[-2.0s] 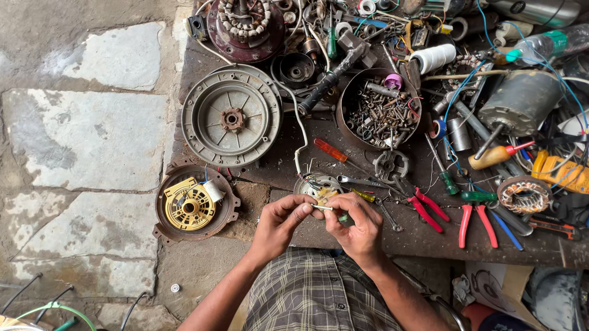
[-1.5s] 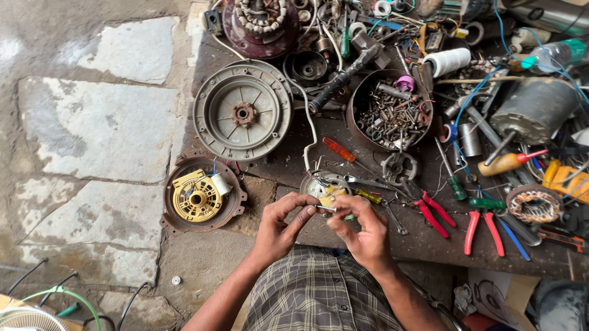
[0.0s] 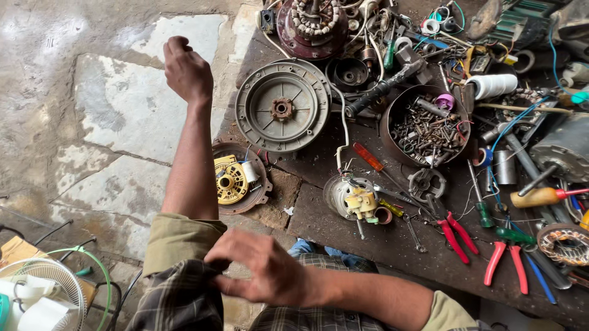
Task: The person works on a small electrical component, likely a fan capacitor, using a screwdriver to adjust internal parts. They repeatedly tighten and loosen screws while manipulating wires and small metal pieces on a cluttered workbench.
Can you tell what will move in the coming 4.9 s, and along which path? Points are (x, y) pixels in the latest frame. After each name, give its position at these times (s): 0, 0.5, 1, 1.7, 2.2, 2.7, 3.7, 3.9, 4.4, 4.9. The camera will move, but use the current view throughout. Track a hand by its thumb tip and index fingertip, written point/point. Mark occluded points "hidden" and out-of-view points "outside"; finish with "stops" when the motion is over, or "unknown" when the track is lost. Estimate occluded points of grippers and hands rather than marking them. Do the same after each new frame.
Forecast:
red-handled screwdriver: (380, 168) (380, 168) (380, 168) (380, 168) (380, 168) (380, 168) (540, 152) (455, 184) (395, 163) (398, 162)
left hand: (185, 55)/(185, 45) (199, 38)/(200, 28) (275, 51)/(277, 37) (292, 42)/(297, 46) outside (314, 182)/(313, 174) (353, 216)/(337, 171) (352, 216)/(341, 175) (350, 218)/(341, 182) (351, 219)/(342, 182)
right hand: (213, 287)/(211, 264) (225, 269)/(231, 246) (217, 216)/(220, 206) (234, 248)/(234, 237) (267, 314)/(273, 306) (403, 200)/(403, 198) (524, 161)/(579, 125) (492, 178)/(556, 137) (422, 168)/(475, 121) (421, 171)/(474, 125)

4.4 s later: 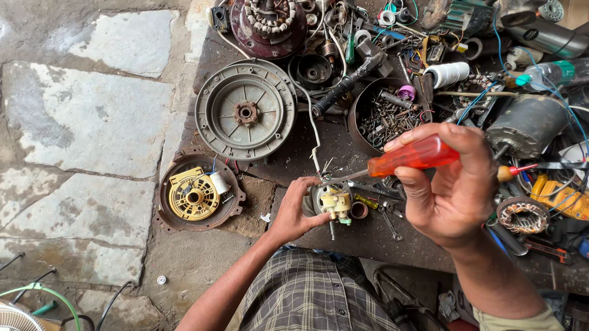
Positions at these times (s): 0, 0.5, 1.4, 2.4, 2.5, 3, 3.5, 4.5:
red-handled screwdriver: (375, 168) (378, 168) (365, 172) hidden hidden (397, 179) (391, 193) (351, 191)
left hand: (332, 217)/(319, 182) (333, 217)/(319, 181) (333, 216)/(319, 181) (336, 223)/(315, 181) (335, 221)/(315, 181) (332, 219)/(318, 181) (309, 194)/(316, 187) (309, 189)/(312, 186)
right hand: (402, 171)/(448, 125) (400, 174)/(448, 129) (393, 182)/(426, 138) (358, 210)/(354, 224) (354, 201)/(360, 216) (449, 162)/(395, 153) (463, 177)/(408, 151) (337, 197)/(343, 182)

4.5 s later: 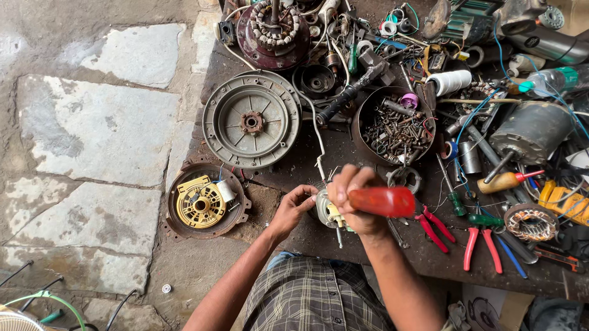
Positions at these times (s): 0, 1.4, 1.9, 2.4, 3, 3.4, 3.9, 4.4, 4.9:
red-handled screwdriver: (359, 200) (376, 175) (376, 175) (382, 172) (398, 166) (444, 139) (358, 177) (340, 201) (340, 201)
left hand: (316, 197)/(319, 194) (317, 200)/(323, 195) (317, 199)/(323, 193) (318, 200)/(323, 194) (317, 197)/(321, 192) (307, 194)/(311, 191) (305, 196)/(311, 192) (303, 199)/(308, 195) (301, 202)/(307, 196)
right hand: (346, 205)/(351, 191) (366, 197)/(346, 188) (367, 195)/(354, 186) (371, 192)/(349, 192) (375, 190)/(358, 184) (432, 158)/(419, 157) (360, 189)/(362, 184) (320, 203)/(321, 198) (315, 207)/(320, 200)

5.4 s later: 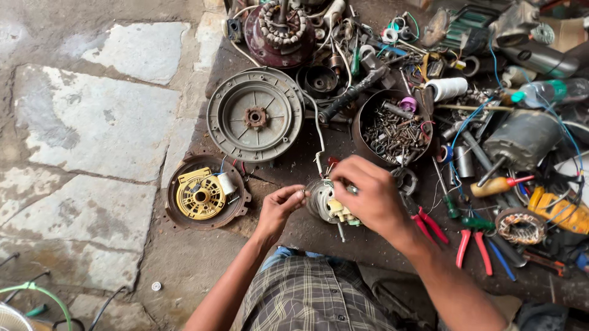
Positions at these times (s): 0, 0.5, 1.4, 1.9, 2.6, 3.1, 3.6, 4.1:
red-handled screwdriver: (332, 162) (332, 162) (332, 162) (332, 162) (332, 162) (332, 162) (487, 184) (588, 263)
small fan motor with cream gearbox: (331, 202) (331, 202) (331, 202) (331, 202) (331, 202) (365, 199) (367, 201) (379, 212)
long thin bolt: hidden (322, 207) (317, 217) (243, 204) hidden hidden hidden hidden
left hand: (301, 194)/(304, 187) (314, 212)/(319, 204) (309, 223)/(308, 217) (233, 217)/(233, 211) (318, 222)/(304, 196) (347, 220)/(324, 193) (352, 216)/(326, 196) (356, 220)/(327, 204)
right hand: (336, 183)/(336, 178) (333, 212)/(335, 204) (322, 221)/(322, 214) (247, 199)/(248, 195) (320, 243)/(319, 237) (374, 174)/(376, 165) (392, 158)/(402, 141) (500, 221)/outside

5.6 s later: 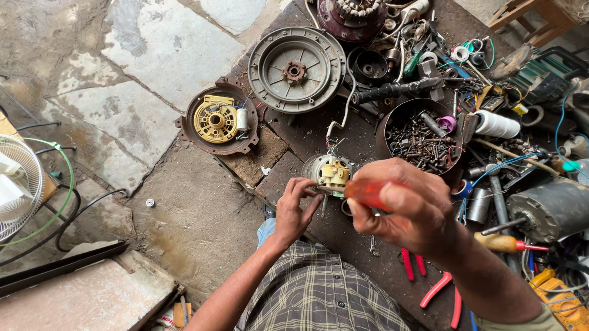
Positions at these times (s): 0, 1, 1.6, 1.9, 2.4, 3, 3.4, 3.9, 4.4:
red-handled screwdriver: (356, 190) hidden (361, 196) (376, 190) (345, 176) (348, 178) (354, 169) (347, 177) (351, 187)
small fan motor with cream gearbox: (329, 175) (332, 177) (318, 174) (322, 176) (313, 173) stops
left hand: (322, 197)/(315, 182) (334, 201)/(325, 190) (323, 196)/(311, 182) (327, 198)/(316, 186) (312, 192)/(313, 182) stops
right hand: (349, 205)/(383, 184) (359, 246)/(368, 242) (399, 185)/(351, 167) (429, 199)/(371, 165) (326, 197)/(330, 168) (343, 183)/(331, 181) (346, 178)/(331, 178) (341, 182)/(326, 182) (339, 197)/(335, 184)

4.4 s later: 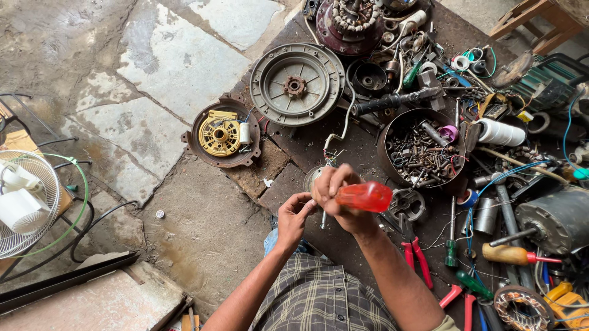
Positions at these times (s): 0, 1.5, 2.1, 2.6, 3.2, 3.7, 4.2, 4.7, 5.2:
red-handled screwdriver: (348, 196) (352, 183) (460, 162) (375, 183) (356, 173) stops
small fan motor with cream gearbox: (316, 181) (319, 180) (332, 184) stops
long thin bolt: hidden hidden hidden hidden hidden (320, 203) (332, 199) (318, 181) (311, 177)
left hand: (313, 202)/(314, 196) (313, 200)/(314, 194) (304, 198)/(306, 194) (305, 200)/(306, 196) (302, 200)/(304, 197) (305, 205)/(308, 200) (327, 199)/(331, 197) (311, 182)/(314, 180) (303, 178)/(304, 171)
right hand: (336, 206)/(333, 194) (339, 191)/(328, 191) (441, 174)/(413, 177) (376, 203)/(381, 192) (320, 199)/(318, 191) (326, 209)/(327, 202) (337, 207)/(339, 198) (321, 188)/(325, 181) (317, 181)/(316, 179)

